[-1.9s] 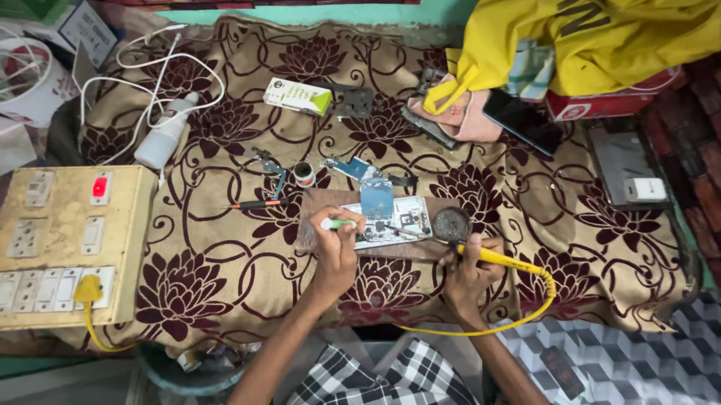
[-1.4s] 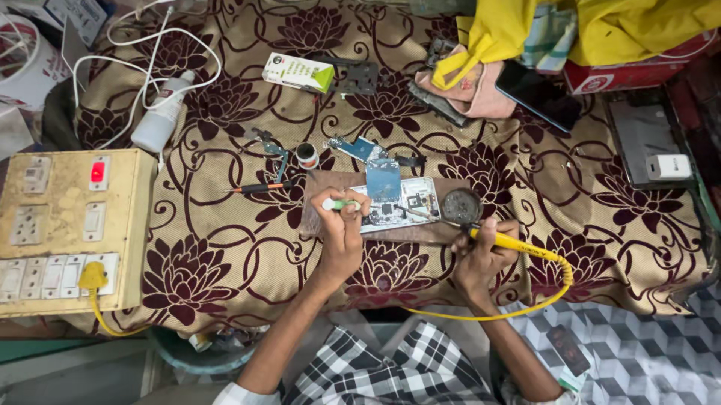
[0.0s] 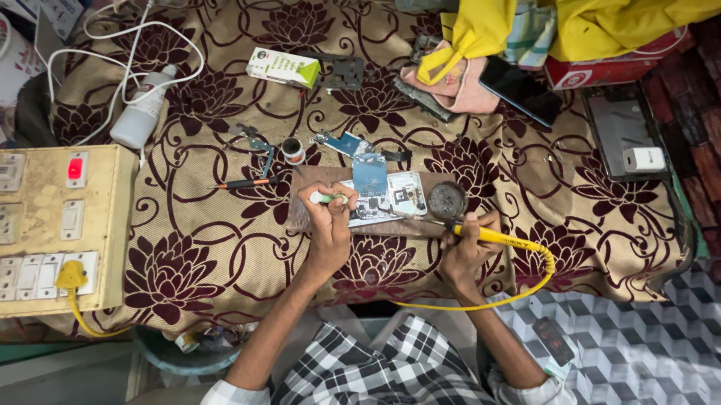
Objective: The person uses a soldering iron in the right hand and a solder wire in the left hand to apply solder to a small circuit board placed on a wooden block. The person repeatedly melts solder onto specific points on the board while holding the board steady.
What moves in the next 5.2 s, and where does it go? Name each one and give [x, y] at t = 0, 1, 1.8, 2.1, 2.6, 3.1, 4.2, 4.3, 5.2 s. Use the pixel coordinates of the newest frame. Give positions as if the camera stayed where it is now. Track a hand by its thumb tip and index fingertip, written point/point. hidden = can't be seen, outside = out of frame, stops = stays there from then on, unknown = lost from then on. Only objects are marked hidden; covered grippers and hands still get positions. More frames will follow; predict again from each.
left hand: [337, 198]/[333, 195] [334, 190]/[330, 190] [330, 192]/[330, 190] [335, 190]/[331, 189] [339, 192]/[334, 192] [339, 190]/[335, 190] [366, 196]/[367, 188] [374, 208]/[376, 195] [342, 263]/[335, 210]

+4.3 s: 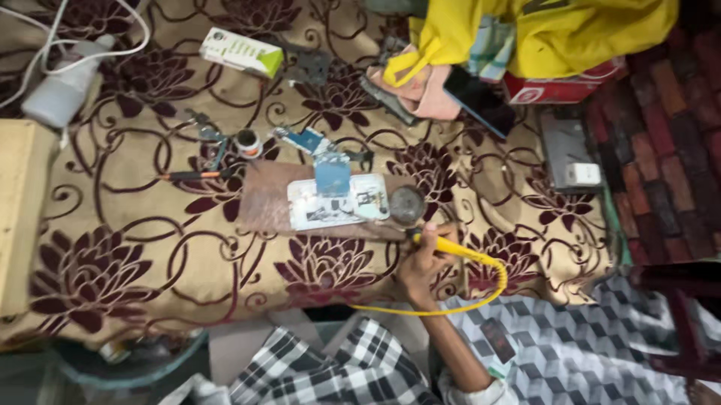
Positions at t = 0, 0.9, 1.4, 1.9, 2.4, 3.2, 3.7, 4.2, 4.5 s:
yellow soldering iron: [430, 241] [426, 250] [418, 248] [421, 249] [429, 250] [479, 239] [482, 236] [480, 233] [478, 231]
green screwdriver with white cap: hidden hidden [258, 218] [281, 201] stops
left hand: [332, 227]/[333, 213] [295, 294]/[289, 232] [269, 215]/[237, 166] [286, 200]/[273, 169] [292, 203]/[278, 185] stops
right hand: [432, 227]/[428, 238] [427, 233]/[425, 244] [421, 233]/[419, 244] [423, 232]/[420, 245] [432, 234]/[429, 245] [482, 221]/[479, 233] [486, 218]/[481, 231] [479, 214]/[480, 225] [480, 209]/[474, 226]

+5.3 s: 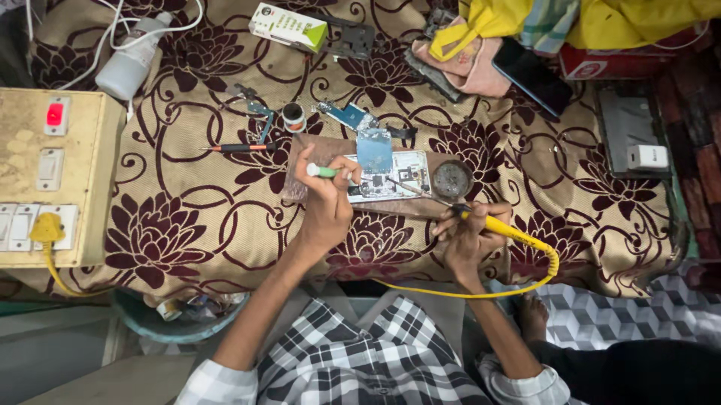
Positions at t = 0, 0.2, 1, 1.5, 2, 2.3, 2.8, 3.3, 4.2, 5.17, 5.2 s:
yellow soldering iron: [478, 218] [476, 217] [470, 221] [459, 222] [474, 217] [475, 219] [478, 219] [469, 222] [477, 219] [468, 226] [468, 227]
right hand: [482, 210]/[478, 210] [482, 204]/[479, 210] [469, 206]/[482, 207] [455, 205]/[463, 222] [481, 204]/[479, 213] [483, 202]/[478, 213] [487, 202]/[481, 212] [475, 207]/[473, 214] [485, 204]/[479, 217] [473, 208]/[470, 221] [473, 208]/[470, 220]

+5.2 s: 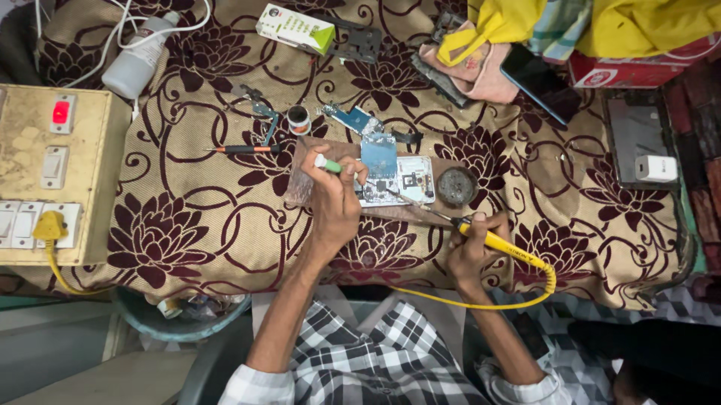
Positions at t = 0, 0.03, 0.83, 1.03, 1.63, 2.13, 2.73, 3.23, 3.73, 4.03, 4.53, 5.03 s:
yellow soldering iron: [475, 233] [475, 234] [471, 234] [472, 232] [476, 232] [478, 232] [476, 233] [473, 237] [462, 253] [464, 250] stops
left hand: [346, 164]/[336, 152] [347, 164]/[336, 153] [333, 161]/[330, 149] [337, 164]/[331, 151] [345, 167]/[335, 156] [350, 166]/[337, 158] [347, 166]/[335, 157] [345, 162]/[335, 152] [337, 156]/[330, 140] stops
right hand: [481, 215]/[478, 227] [481, 215]/[478, 227] [476, 215]/[468, 232] [476, 214]/[472, 233] [484, 217]/[479, 226] [484, 217]/[478, 226] [482, 219]/[477, 229] [480, 224]/[480, 229] [466, 239]/[466, 258] [461, 229]/[467, 239] [461, 229]/[459, 236] [471, 227]/[468, 240]

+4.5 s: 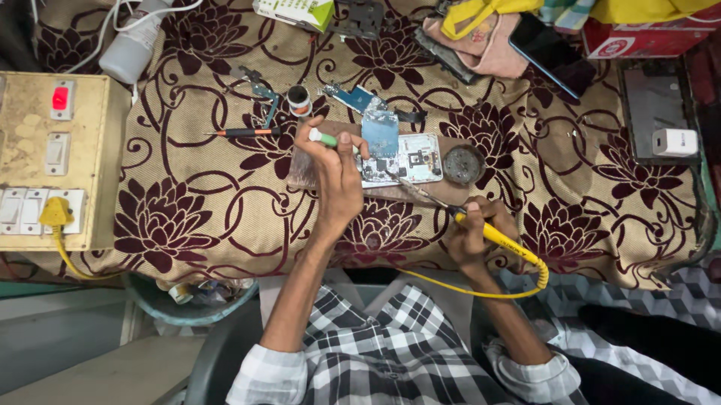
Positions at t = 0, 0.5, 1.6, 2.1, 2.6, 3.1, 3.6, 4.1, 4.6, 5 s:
yellow soldering iron: [473, 225] [473, 225] [453, 241] [438, 256] [440, 255] [435, 250] [442, 253] [476, 224] [555, 210] [545, 207]
opened white phone with circuit board: [397, 161] [397, 161] [397, 161] [397, 161] [396, 161] [396, 161] [398, 165] [399, 175] [395, 179] [392, 169]
left hand: [343, 133]/[328, 117] [341, 136]/[328, 121] [332, 128]/[320, 116] [331, 126]/[318, 115] [331, 127]/[319, 117] [333, 125]/[320, 114] [335, 127]/[315, 111] [338, 128]/[327, 116] [342, 149]/[330, 132] [341, 149]/[330, 136]
right hand: [468, 209]/[466, 217] [478, 207]/[476, 221] [455, 226]/[455, 235] [433, 239]/[440, 253] [435, 238]/[444, 249] [430, 245]/[439, 240] [432, 257]/[428, 250] [458, 234]/[475, 227] [563, 200]/[555, 201] [554, 189]/[544, 198]

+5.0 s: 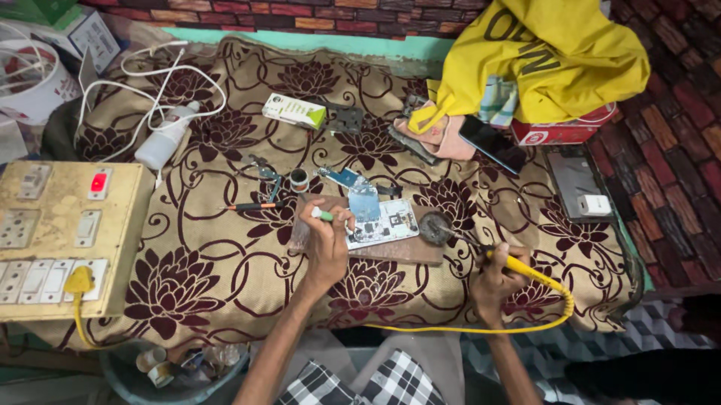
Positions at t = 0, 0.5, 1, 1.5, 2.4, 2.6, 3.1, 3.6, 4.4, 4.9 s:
yellow soldering iron: [501, 259] [521, 264] [535, 263] [509, 279] [508, 295] [510, 285] [509, 293] [505, 288] [541, 284] [539, 281]
green screwdriver with white cap: [328, 216] [338, 226] [428, 225] [420, 251] [409, 282] [405, 284] [401, 282] [405, 289] [422, 248] [401, 260]
round dark metal tin: [435, 228] [435, 228] [438, 226] [432, 228] [426, 246] [419, 242] [415, 241] [415, 244] [438, 238] [436, 237]
left hand: [340, 214]/[331, 205] [352, 218]/[339, 202] [451, 245]/[413, 204] [434, 249]/[423, 210] [426, 264]/[408, 230] [423, 270]/[406, 235] [415, 261]/[399, 229] [409, 263]/[406, 238] [446, 261]/[423, 234] [394, 264]/[395, 242]
right hand: [505, 243]/[500, 252] [525, 249]/[522, 257] [539, 252]/[535, 258] [514, 269]/[516, 274] [514, 282]/[514, 283] [513, 274]/[514, 276] [516, 276]/[513, 280] [507, 268]/[505, 282] [552, 266]/[550, 276] [551, 263]/[541, 270]

